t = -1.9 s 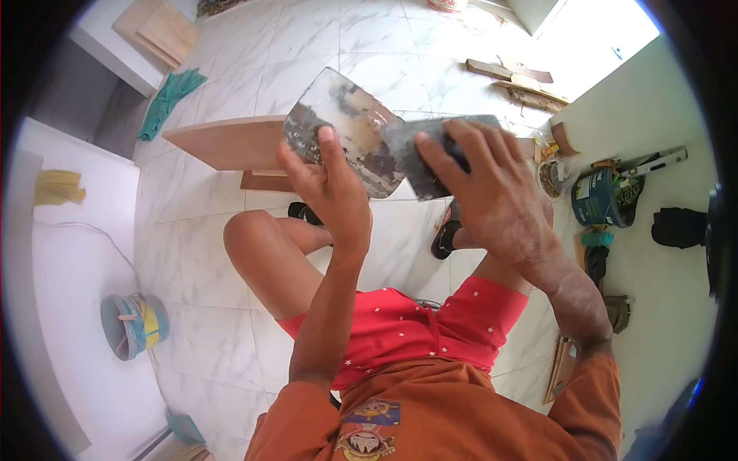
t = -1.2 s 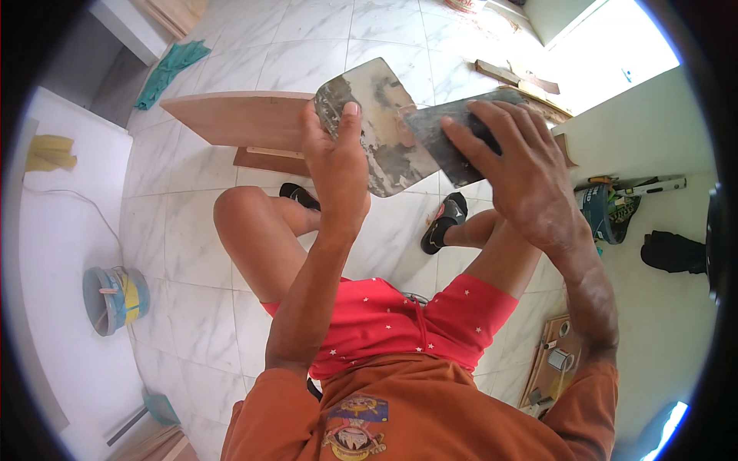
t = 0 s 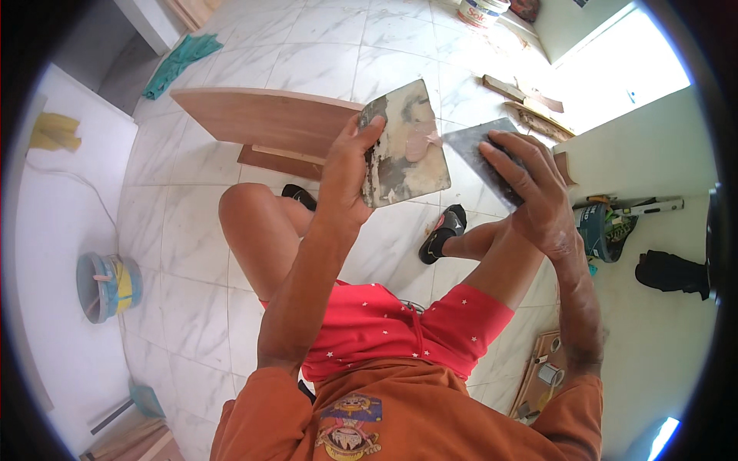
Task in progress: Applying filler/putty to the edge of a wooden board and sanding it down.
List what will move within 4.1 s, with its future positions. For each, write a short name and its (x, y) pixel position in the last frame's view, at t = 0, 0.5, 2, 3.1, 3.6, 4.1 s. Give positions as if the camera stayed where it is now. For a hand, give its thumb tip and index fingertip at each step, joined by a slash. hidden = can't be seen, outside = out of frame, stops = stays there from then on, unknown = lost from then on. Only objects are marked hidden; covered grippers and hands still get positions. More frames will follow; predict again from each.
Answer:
putty-stained metal scraper plate: (402, 144) (403, 152) (375, 128) (412, 144) (376, 160) (387, 164)
dark metal scraper plate: (490, 160) (479, 164) (494, 175) (434, 183) (482, 146) (446, 165)
left hand: (381, 114)/(391, 108) (384, 120)/(399, 113) (351, 101)/(350, 91) (396, 171)/(393, 139) (358, 137)/(357, 128) (370, 137)/(371, 126)
right hand: (498, 203)/(484, 146) (481, 204)/(470, 146) (501, 185)/(486, 170) (444, 172)/(435, 167) (483, 172)/(478, 138) (461, 197)/(433, 165)

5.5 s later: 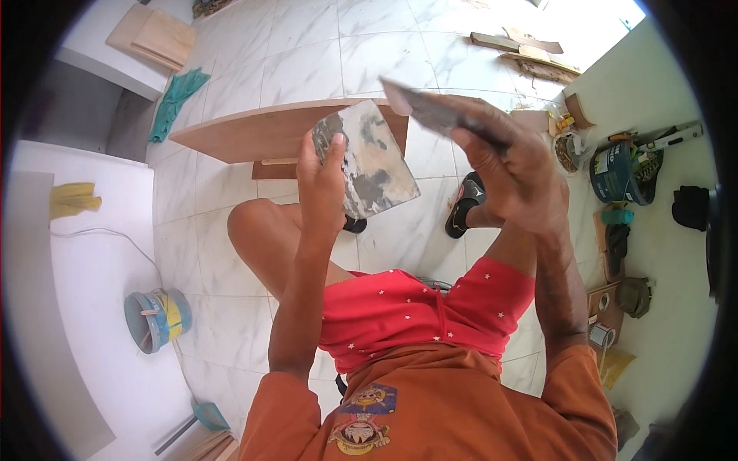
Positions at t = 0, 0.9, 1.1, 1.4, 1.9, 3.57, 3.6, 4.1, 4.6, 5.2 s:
putty-stained metal scraper plate: (364, 159) (355, 135) (361, 135) (359, 130) (351, 93) (424, 96) (426, 99) (417, 102) (400, 132) (389, 117)
dark metal scraper plate: (438, 113) (451, 150) (451, 145) (450, 143) (456, 148) (458, 144) (460, 144) (452, 145) (458, 114) (481, 138)
left hand: (339, 137)/(338, 124) (327, 111)/(320, 96) (337, 110)/(325, 92) (342, 104)/(324, 88) (332, 70)/(325, 63) (398, 115)/(367, 96) (406, 118)/(384, 102) (406, 122)/(397, 90) (378, 108)/(379, 96) (370, 92)/(377, 83)
right hand: (459, 140)/(431, 109) (472, 183)/(437, 152) (461, 179)/(433, 147) (459, 172)/(427, 152) (466, 144)/(452, 139) (469, 139)/(457, 143) (469, 139)/(457, 144) (464, 137)/(453, 131) (486, 139)/(457, 98) (498, 174)/(472, 125)

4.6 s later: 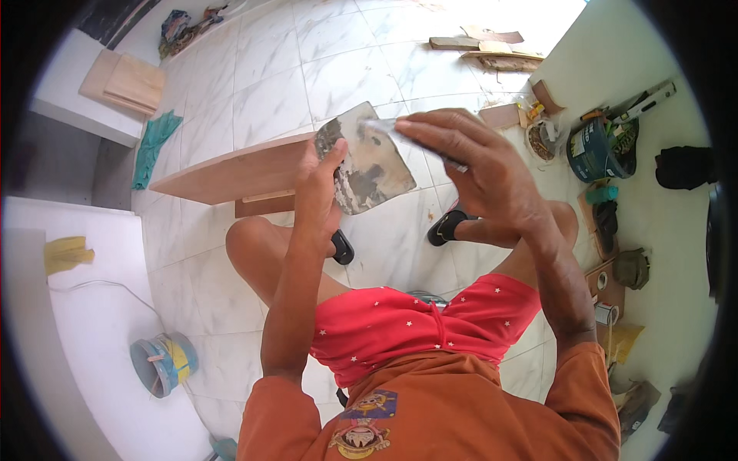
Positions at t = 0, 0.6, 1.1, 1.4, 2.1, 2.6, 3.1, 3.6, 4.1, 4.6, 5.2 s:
putty-stained metal scraper plate: (364, 159) (350, 149) (353, 161) (357, 165) (300, 105) (279, 101) (289, 89) stops
dark metal scraper plate: (413, 139) (444, 153) (445, 128) (435, 132) (419, 146) (399, 188) (395, 193) (392, 159) (387, 151) (380, 154) (375, 151)
left hand: (340, 140)/(340, 126) (327, 128)/(335, 115) (339, 127)/(338, 109) (346, 130)/(344, 110) (286, 86)/(294, 81) (284, 86)/(292, 78) (295, 81)/(302, 72) (293, 78)/(301, 70) (288, 77)/(301, 69) stops
right hand: (446, 158)/(408, 124) (468, 185)/(432, 143) (471, 184)/(428, 153) (458, 178)/(419, 160) (428, 144)/(418, 141) (401, 183)/(395, 182) (395, 185)/(391, 187) (400, 167)/(391, 152) (395, 163)/(383, 143) (391, 167)/(379, 147) (378, 169)/(377, 145)

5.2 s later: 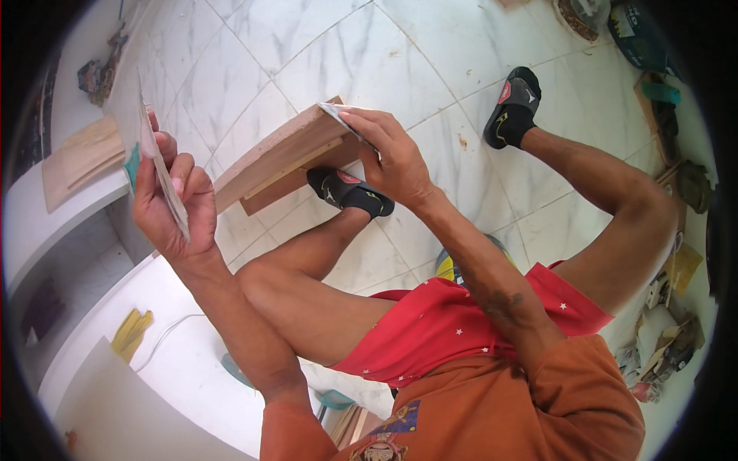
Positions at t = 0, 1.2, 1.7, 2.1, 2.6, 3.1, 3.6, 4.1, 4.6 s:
putty-stained metal scraper plate: (157, 161) (155, 167) (150, 174) (148, 177) (149, 179) (147, 179) (146, 178) (146, 181) (143, 189)
dark metal scraper plate: (347, 124) (376, 109) (361, 110) (371, 121) (351, 137) (356, 116) (348, 105) (350, 105) (373, 111)
left hand: (142, 159)/(157, 111) (143, 166)/(158, 112) (138, 167)/(150, 116) (137, 170)/(154, 117) (136, 172)/(147, 121) (137, 178)/(151, 123) (137, 178)/(153, 121) (136, 180)/(151, 124) (133, 182)/(147, 128)
right hand: (364, 145)/(344, 117) (383, 118)/(366, 103) (377, 121)/(354, 104) (381, 140)/(363, 116) (370, 161)/(352, 132) (375, 126)/(357, 108) (371, 116)/(347, 101) (372, 118)/(350, 102) (385, 121)/(364, 109)

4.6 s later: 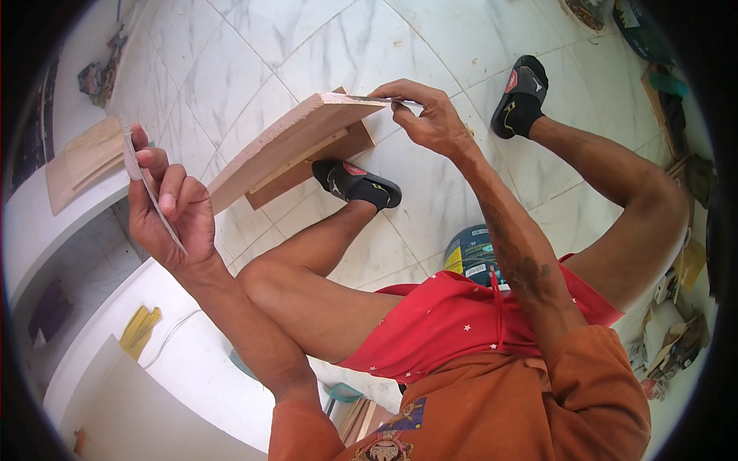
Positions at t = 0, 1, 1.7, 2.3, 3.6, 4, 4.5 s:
dark metal scraper plate: (382, 100) (374, 121) (364, 125) (372, 122) (363, 132) (372, 108) (387, 100)
right hand: (394, 110)/(372, 98) (386, 135)/(370, 112) (383, 149)/(369, 120) (394, 126)/(374, 110) (378, 155)/(363, 128) (386, 122)/(373, 102) (396, 112)/(383, 95)

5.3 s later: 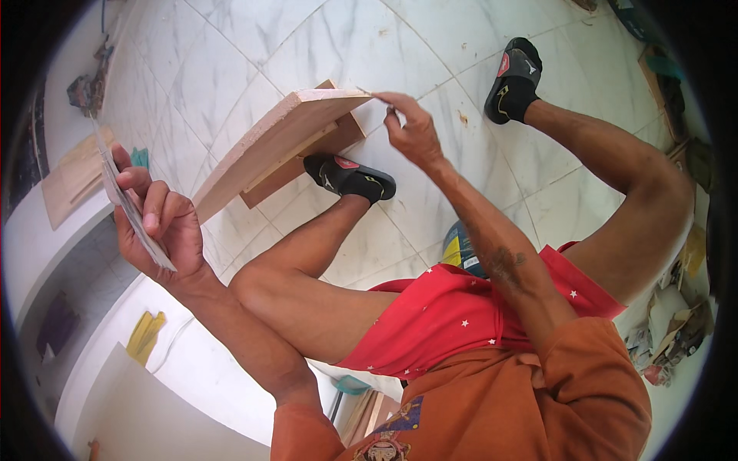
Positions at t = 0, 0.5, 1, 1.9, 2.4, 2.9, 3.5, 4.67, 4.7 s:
dark metal scraper plate: (378, 99) (362, 79) (361, 103) (356, 95) (352, 104) (350, 103) (348, 122) (321, 97) (324, 97)
right hand: (388, 114)/(374, 94) (372, 77)/(356, 73) (374, 115)/(357, 96) (373, 119)/(361, 94) (368, 117)/(353, 98) (367, 117)/(351, 95) (368, 133)/(353, 112) (350, 130)/(332, 98) (350, 126)/(335, 95)

